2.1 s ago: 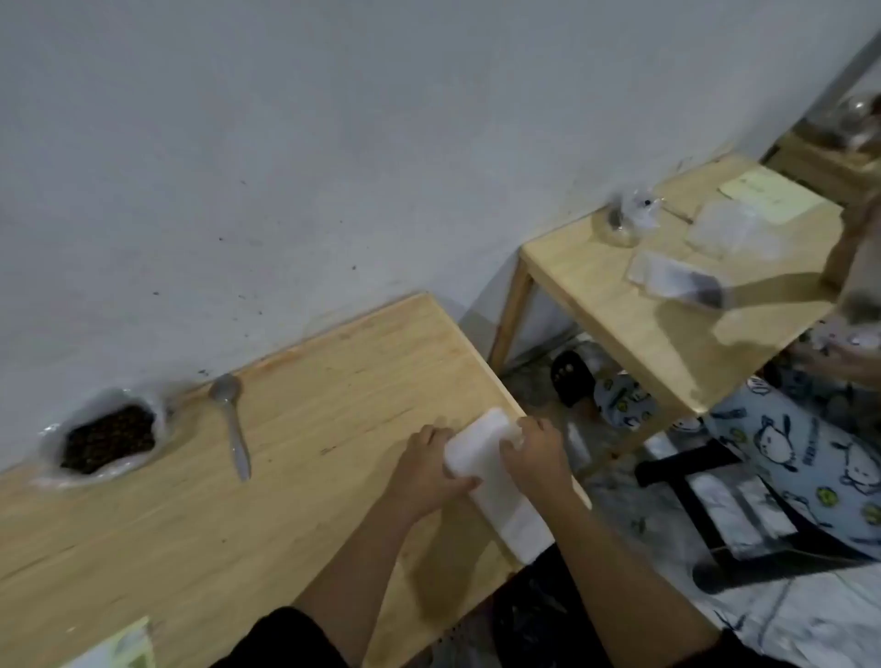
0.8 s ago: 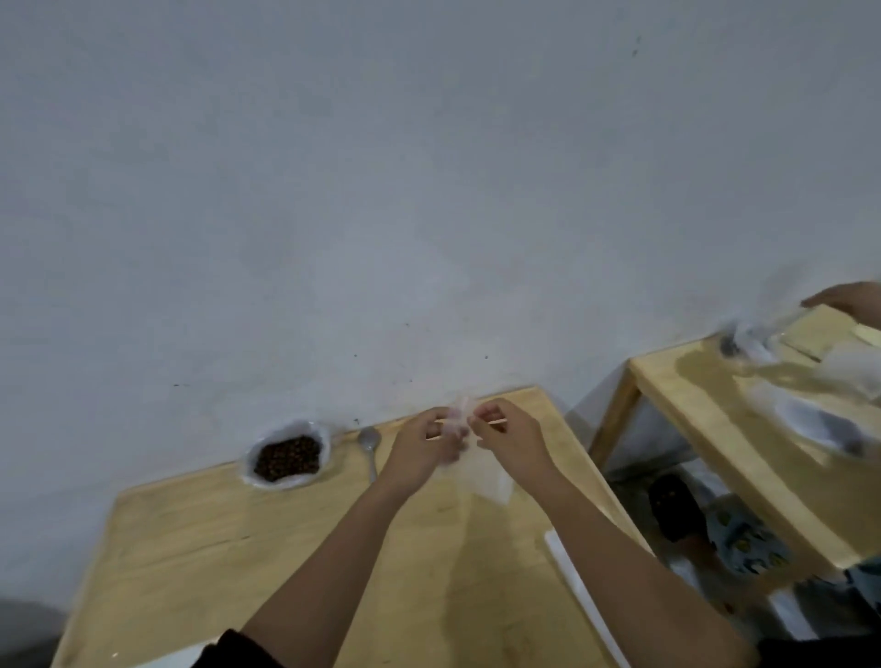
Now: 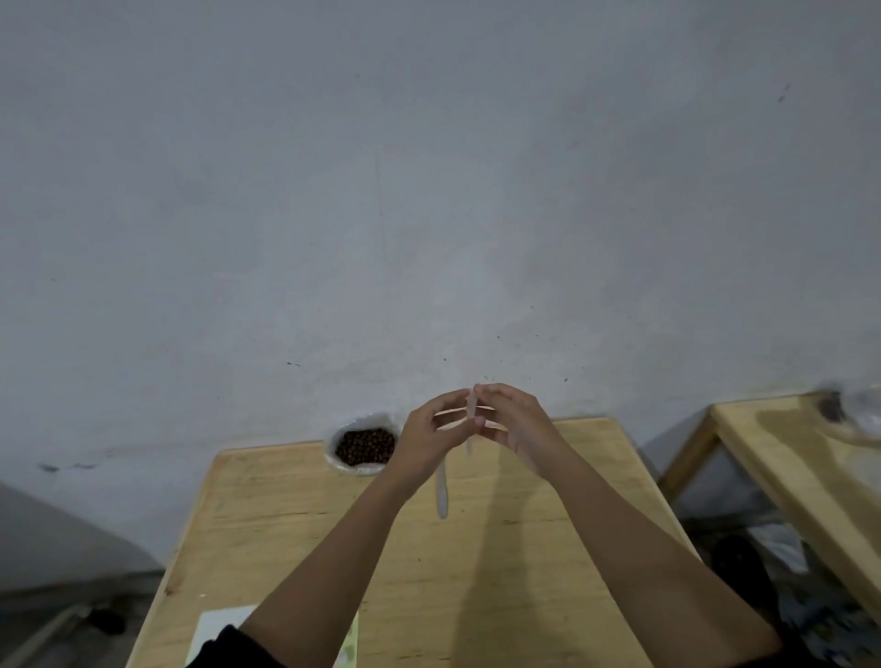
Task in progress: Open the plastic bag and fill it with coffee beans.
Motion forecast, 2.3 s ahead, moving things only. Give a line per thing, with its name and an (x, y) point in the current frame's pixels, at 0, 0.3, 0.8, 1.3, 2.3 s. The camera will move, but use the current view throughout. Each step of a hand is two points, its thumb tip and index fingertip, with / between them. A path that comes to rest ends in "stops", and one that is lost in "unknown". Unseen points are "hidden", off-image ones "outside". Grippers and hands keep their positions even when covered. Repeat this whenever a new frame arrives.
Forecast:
left hand: (483, 415)/(479, 392) (479, 412)/(481, 395) (465, 410)/(473, 419) (459, 407)/(464, 412) (511, 457)/(462, 354)
right hand: (474, 388)/(465, 396) (477, 399)/(472, 406) (480, 405)/(476, 398) (475, 398)/(471, 395) (485, 387)/(477, 392)

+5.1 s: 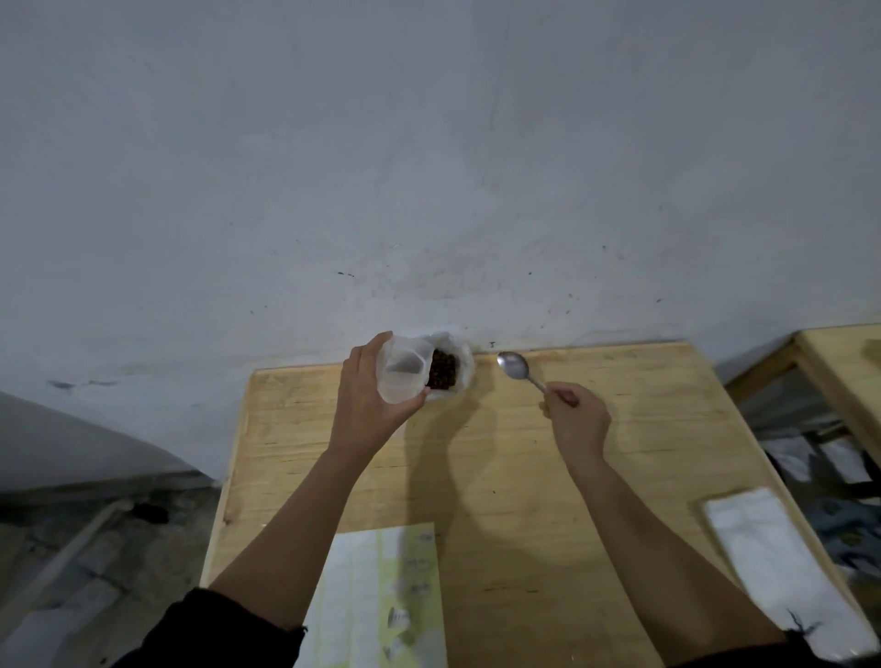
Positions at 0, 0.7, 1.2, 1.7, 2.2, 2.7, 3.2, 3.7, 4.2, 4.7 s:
clear plastic zip bag: (401, 370) (351, 402) (358, 413) (413, 406) (373, 401) (363, 411) (387, 402) (366, 399) (353, 407) (372, 403)
metal spoon: (531, 379) (461, 375) (467, 375) (522, 374) (469, 373) (469, 380) (480, 376) (461, 373) (456, 379) (465, 373)
left hand: (430, 389)/(394, 333) (378, 427)/(350, 359) (382, 433)/(360, 365) (464, 419)/(449, 360) (395, 420)/(369, 356) (389, 424)/(366, 361) (426, 418)/(411, 355) (386, 417)/(374, 355) (375, 426)/(357, 365) (412, 418)/(395, 353)
right hand: (550, 395)/(545, 392) (480, 368)/(467, 372) (500, 374)/(491, 374) (554, 360)/(543, 365) (483, 367)/(472, 367) (498, 378)/(488, 377) (511, 361)/(501, 366) (481, 365)/(471, 365) (491, 376)/(479, 375) (494, 354)/(479, 360)

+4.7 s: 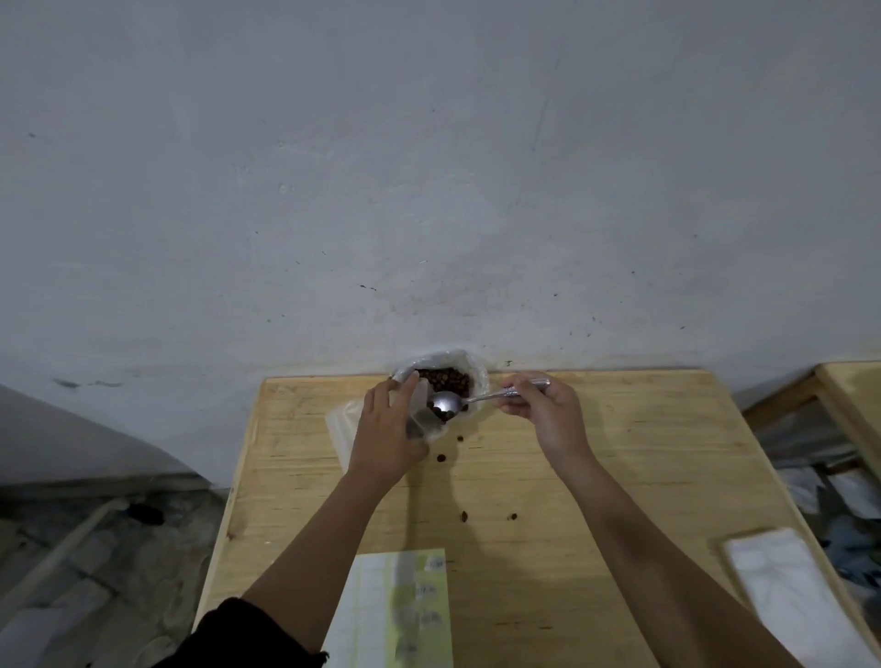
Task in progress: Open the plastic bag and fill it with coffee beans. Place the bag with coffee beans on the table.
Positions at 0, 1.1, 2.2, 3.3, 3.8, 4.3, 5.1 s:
clear plastic zip bag: (385, 421) (395, 402) (456, 418) (511, 433) (622, 486) (615, 571) (614, 585)
metal spoon: (486, 397) (475, 413) hidden hidden (485, 415) stops
left hand: (426, 439)/(411, 371) (417, 421)/(382, 353) (435, 346)/(428, 331) (496, 374)/(500, 362) (596, 439)/(577, 398) (605, 558)/(563, 501) (765, 587)/(712, 518)
right hand: (516, 378)/(501, 384) (519, 416)/(510, 413) (496, 349)/(499, 339) (547, 385)/(557, 376) (657, 438)/(686, 412) (643, 567)/(642, 524) (815, 581)/(811, 560)

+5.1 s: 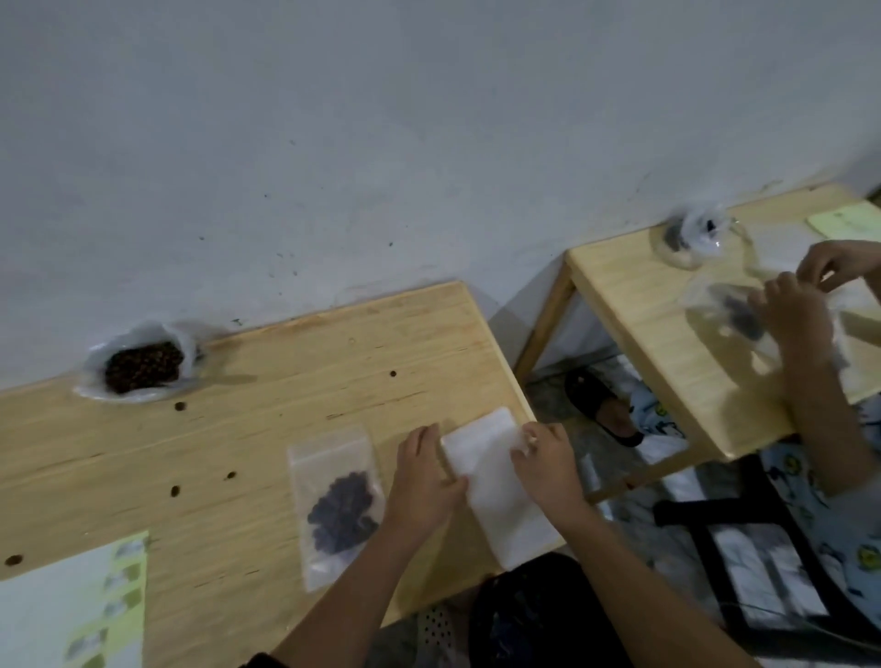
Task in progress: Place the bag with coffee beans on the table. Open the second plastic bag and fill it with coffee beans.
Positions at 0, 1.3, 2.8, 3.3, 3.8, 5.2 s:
clear plastic zip bag: (501, 486) (285, 349) (5, 345) (46, 358) (70, 380) (13, 383)
left hand: (470, 469)/(435, 420) (264, 325)/(265, 305) outside/(1, 293) (34, 351)/(48, 324) (37, 367)/(55, 345) (45, 422)/outside
right hand: (518, 449)/(522, 432) (289, 306)/(294, 304) outside (47, 326)/(22, 320) (89, 351)/(80, 335) (38, 375)/(20, 373)

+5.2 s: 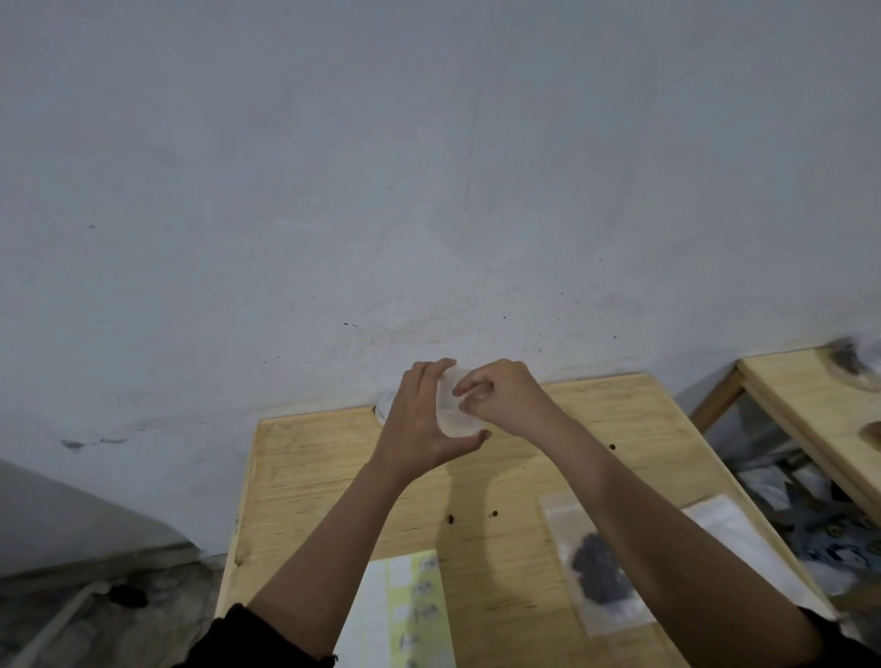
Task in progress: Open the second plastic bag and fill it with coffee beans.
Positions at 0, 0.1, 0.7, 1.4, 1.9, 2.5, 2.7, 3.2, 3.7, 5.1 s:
clear plastic zip bag: (457, 404) (456, 406) (377, 411) (363, 418) (360, 441) (380, 444) (374, 442) (345, 453) (357, 452) (344, 459)
metal spoon: (459, 427) (459, 427) (459, 427) (447, 396) (443, 413) (471, 397) (467, 392) (433, 420) (456, 408) (446, 413)
left hand: (491, 434)/(456, 361) (490, 437)/(456, 364) (409, 431)/(372, 371) (392, 431)/(361, 384) (390, 454)/(366, 402) (430, 446)/(405, 402) (415, 444)/(391, 397) (384, 457)/(359, 413) (403, 458)/(378, 406) (388, 459)/(362, 412)
right hand: (467, 401)/(452, 398) (453, 413)/(456, 393) (461, 397)/(459, 390) (469, 392)/(457, 391) (467, 414)/(464, 415) (505, 390)/(496, 389) (494, 387)/(486, 385) (452, 421)/(443, 422) (485, 406)/(477, 408) (474, 412)/(467, 413)

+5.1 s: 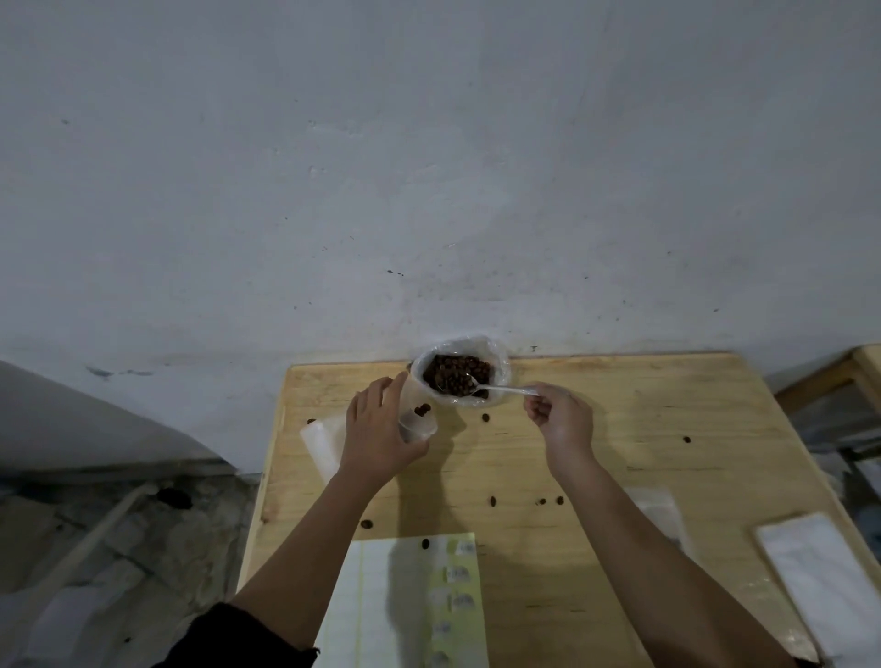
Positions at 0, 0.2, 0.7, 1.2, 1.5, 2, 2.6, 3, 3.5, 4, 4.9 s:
clear plastic zip bag: (380, 427) (402, 427) (417, 427) (418, 426) (433, 430) (474, 417) (490, 390) (505, 375) (509, 381) (505, 381) (534, 414)
metal spoon: (501, 388) (505, 399) (526, 392) (483, 399) (501, 410) hidden hidden hidden hidden hidden hidden
left hand: (430, 434)/(403, 375) (456, 436)/(431, 374) (459, 443)/(435, 377) (454, 431)/(409, 363) (471, 435)/(430, 363) (521, 448)/(485, 366) (460, 328)/(455, 309) (475, 307)/(461, 299) (484, 313)/(467, 298) (492, 312)/(481, 298) (528, 349)/(529, 335)
right hand: (534, 390)/(527, 391) (546, 391)/(534, 392) (559, 391)/(547, 391) (496, 412)/(495, 401) (553, 418)/(550, 408) (495, 422)/(501, 442) (533, 335)/(534, 321) (546, 305)/(550, 292) (531, 307)/(545, 292) (518, 309)/(529, 303) (543, 354)/(547, 350)

